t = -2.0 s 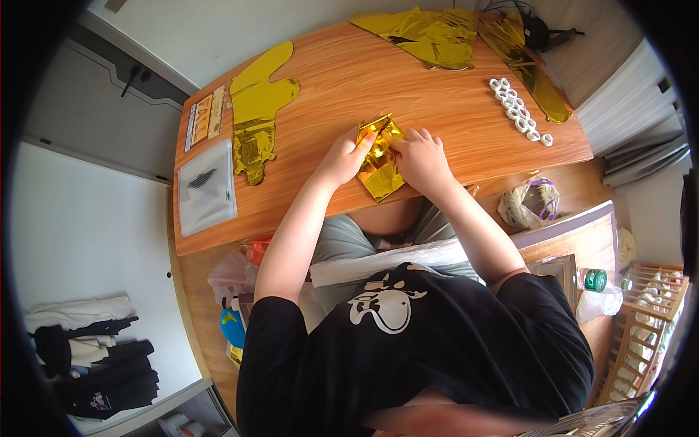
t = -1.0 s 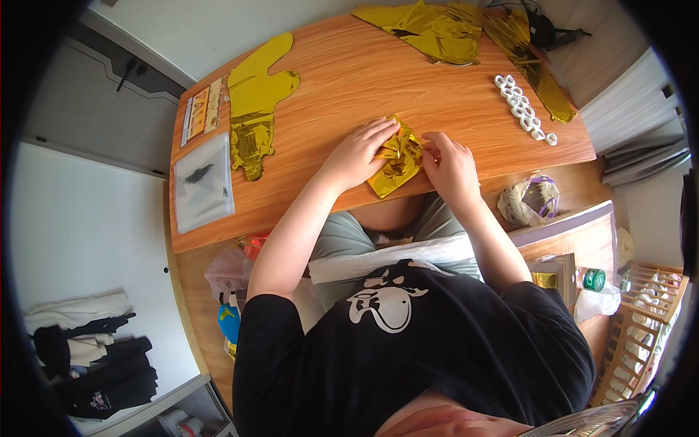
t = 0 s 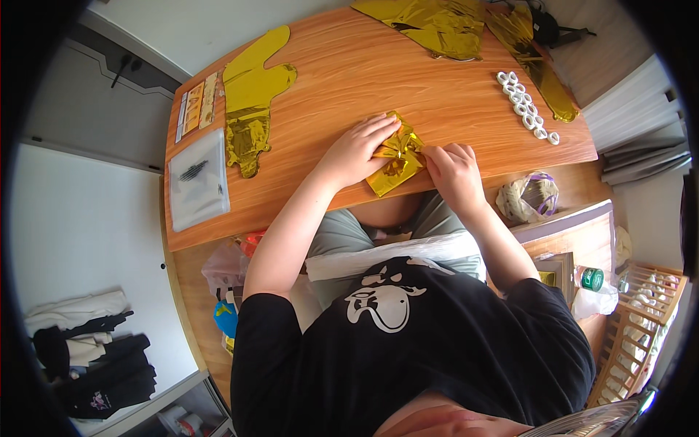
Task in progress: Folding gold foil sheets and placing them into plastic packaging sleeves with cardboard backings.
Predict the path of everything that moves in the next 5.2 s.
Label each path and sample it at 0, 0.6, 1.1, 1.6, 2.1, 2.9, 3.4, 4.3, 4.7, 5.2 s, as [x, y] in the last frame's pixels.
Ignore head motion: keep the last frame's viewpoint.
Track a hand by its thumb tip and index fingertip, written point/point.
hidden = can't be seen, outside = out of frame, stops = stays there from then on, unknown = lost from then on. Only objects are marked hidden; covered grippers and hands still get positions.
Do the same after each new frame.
folded gold foil sheet: [395, 157] [396, 157] [394, 157] [395, 156] [395, 157] [388, 166] [387, 165] [382, 164] [378, 159] [384, 155]
left hand: [386, 157]/[399, 123] [391, 160]/[400, 124] [394, 155]/[399, 128] [393, 155]/[409, 139] [393, 155]/[410, 139] [389, 161]/[396, 108] [383, 163]/[399, 124] [368, 133]/[368, 95] [358, 155]/[339, 137] [363, 139]/[350, 125]
right hand: [430, 160]/[427, 150] [424, 183]/[421, 160] [413, 185]/[416, 153] [410, 200]/[414, 165] [406, 202]/[416, 159] [414, 168]/[404, 159] [410, 159]/[405, 145] [396, 156]/[398, 145] [394, 141]/[406, 140] [396, 138]/[408, 138]

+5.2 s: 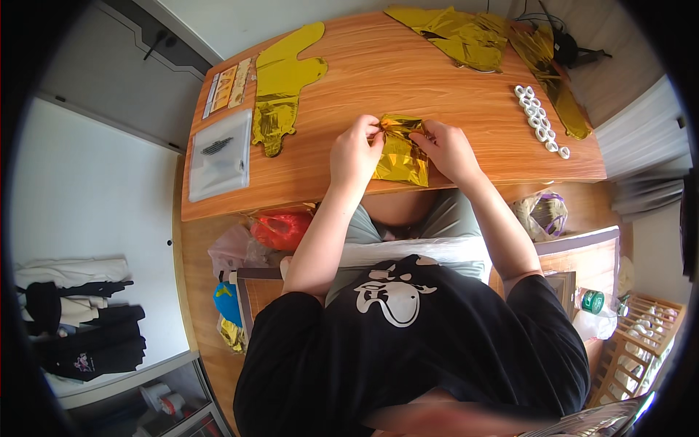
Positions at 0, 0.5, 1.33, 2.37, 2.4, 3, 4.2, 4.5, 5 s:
folded gold foil sheet: [401, 151] [399, 152] [395, 151] [394, 149] [393, 150] [391, 150] [385, 157] stops
left hand: [383, 134]/[372, 120] [381, 151]/[377, 126] [379, 135]/[369, 112] [377, 143]/[366, 111] [376, 143]/[362, 112] [363, 154]/[352, 132] [364, 169]/[353, 153] [360, 190]/[357, 172] [361, 197]/[356, 173]
right hand: [414, 136]/[425, 137] [410, 151]/[418, 145] [414, 139]/[423, 141] [405, 155]/[408, 148] [404, 156]/[407, 149] [404, 155]/[408, 150] [382, 161]/[366, 152] stops

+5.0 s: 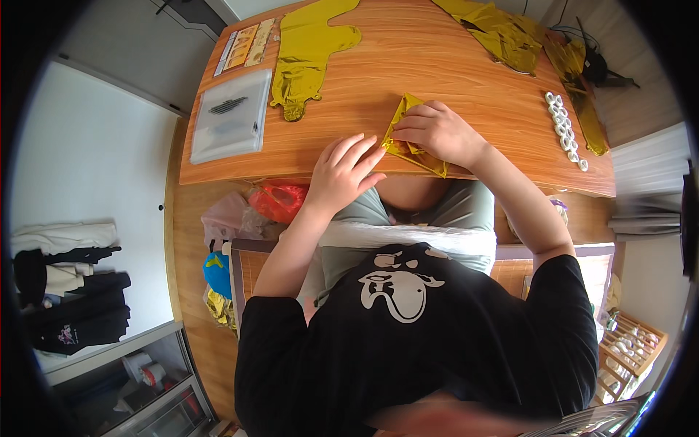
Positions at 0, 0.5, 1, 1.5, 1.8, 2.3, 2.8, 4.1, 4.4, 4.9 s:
left hand: [384, 176]/[383, 149] [380, 157]/[375, 140] [382, 143]/[375, 142] [379, 145]/[374, 143] [380, 145]/[375, 145] [381, 151]/[382, 145] [382, 158]/[382, 147] [411, 157]/[423, 126] [407, 156]/[420, 125] [407, 157]/[417, 124]
right hand: [416, 143]/[397, 133] [414, 144]/[389, 130] [413, 141]/[391, 129] [414, 142]/[392, 136] [414, 142]/[394, 137] [415, 143]/[396, 139] [413, 140]/[398, 133] [439, 148]/[432, 141] [464, 162]/[464, 149] [446, 186]/[445, 164]

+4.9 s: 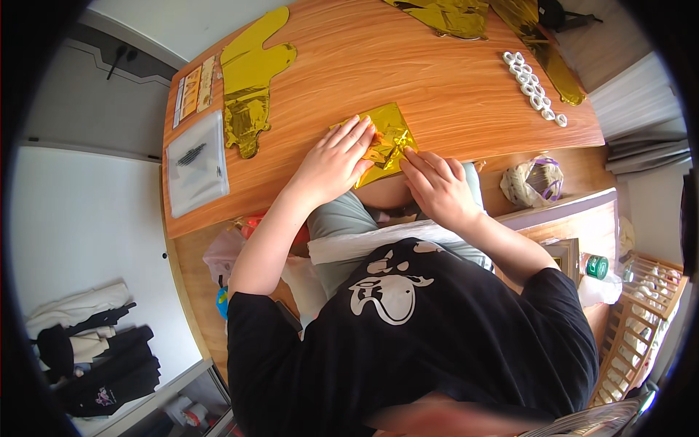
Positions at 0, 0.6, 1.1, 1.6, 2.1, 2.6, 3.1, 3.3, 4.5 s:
folded gold foil sheet: [379, 144] [377, 144] [377, 145] [383, 156] [401, 166] [436, 157] [504, 126] [539, 126] [574, 152]
printed cardboard backing card: [194, 91] [194, 91] [194, 91] [194, 91] [194, 91] [204, 84] [176, 47] [275, 61] [386, 121]
left hand: [368, 163]/[369, 126] [368, 163]/[368, 128] [367, 163]/[369, 128] [383, 186]/[369, 131] [216, 92]/[200, 90] [224, 80]/[212, 81] [154, 89]/[141, 86] [243, 98]/[234, 83] [525, 131]/[526, 125]
right hand: [415, 182]/[407, 162] [418, 190]/[407, 164] [411, 179]/[392, 155] [420, 182]/[400, 165] [444, 182]/[430, 171] [473, 167]/[469, 164] [518, 150]/[519, 147] [547, 152]/[547, 145] [578, 177]/[578, 171]

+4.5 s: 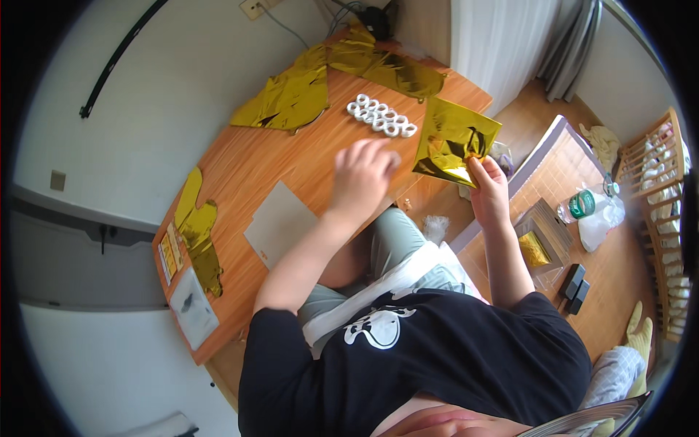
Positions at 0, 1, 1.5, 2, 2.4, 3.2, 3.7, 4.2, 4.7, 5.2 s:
folded gold foil sheet: [454, 142] [293, 224] [337, 152] [358, 134] [361, 136] [370, 134] [380, 129] stops
printed cardboard backing card: [284, 226] [284, 226] [284, 226] [284, 226] [288, 230] [189, 295] [252, 273] stops
left hand: [390, 166]/[387, 161] [307, 269]/[254, 241] [296, 254]/[273, 239] [324, 205]/[316, 204] [335, 251]/[309, 224] [201, 329]/[196, 320] [228, 278]/[216, 264] [187, 240]/[182, 248] [181, 241]/[179, 237] [189, 239]/[182, 239]
right hand: [474, 161]/[471, 155] [309, 218]/[306, 202] [358, 161]/[353, 152] [376, 152]/[368, 146] [374, 154]/[367, 145] [384, 153]/[377, 143] [396, 150]/[389, 137] stops

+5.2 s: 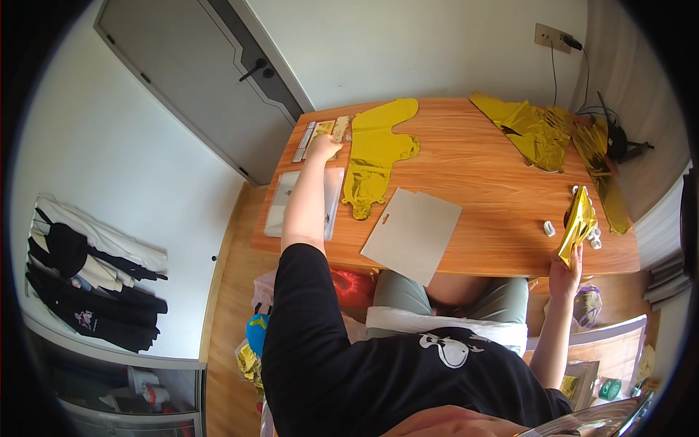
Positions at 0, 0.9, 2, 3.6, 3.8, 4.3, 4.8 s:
folded gold foil sheet: [576, 224] [582, 220] [574, 258] [504, 242] [500, 241] [503, 246] [503, 246]
printed cardboard backing card: [322, 138] [469, 169] [493, 248] stops
small white ribbon roll: [548, 228] [548, 228] [517, 246] hidden hidden hidden hidden
left hand: [343, 146]/[332, 139] [439, 193]/[429, 162] [511, 248]/[513, 237] [499, 256]/[497, 214] [495, 264]/[502, 224] [494, 271]/[505, 236] [483, 272]/[496, 238]
right hand: [575, 250]/[575, 232] [581, 243]/[580, 233] [582, 276]/[584, 269] [517, 247]/[514, 222] [510, 249]/[510, 224] [511, 262]/[509, 216] [513, 268]/[511, 220]

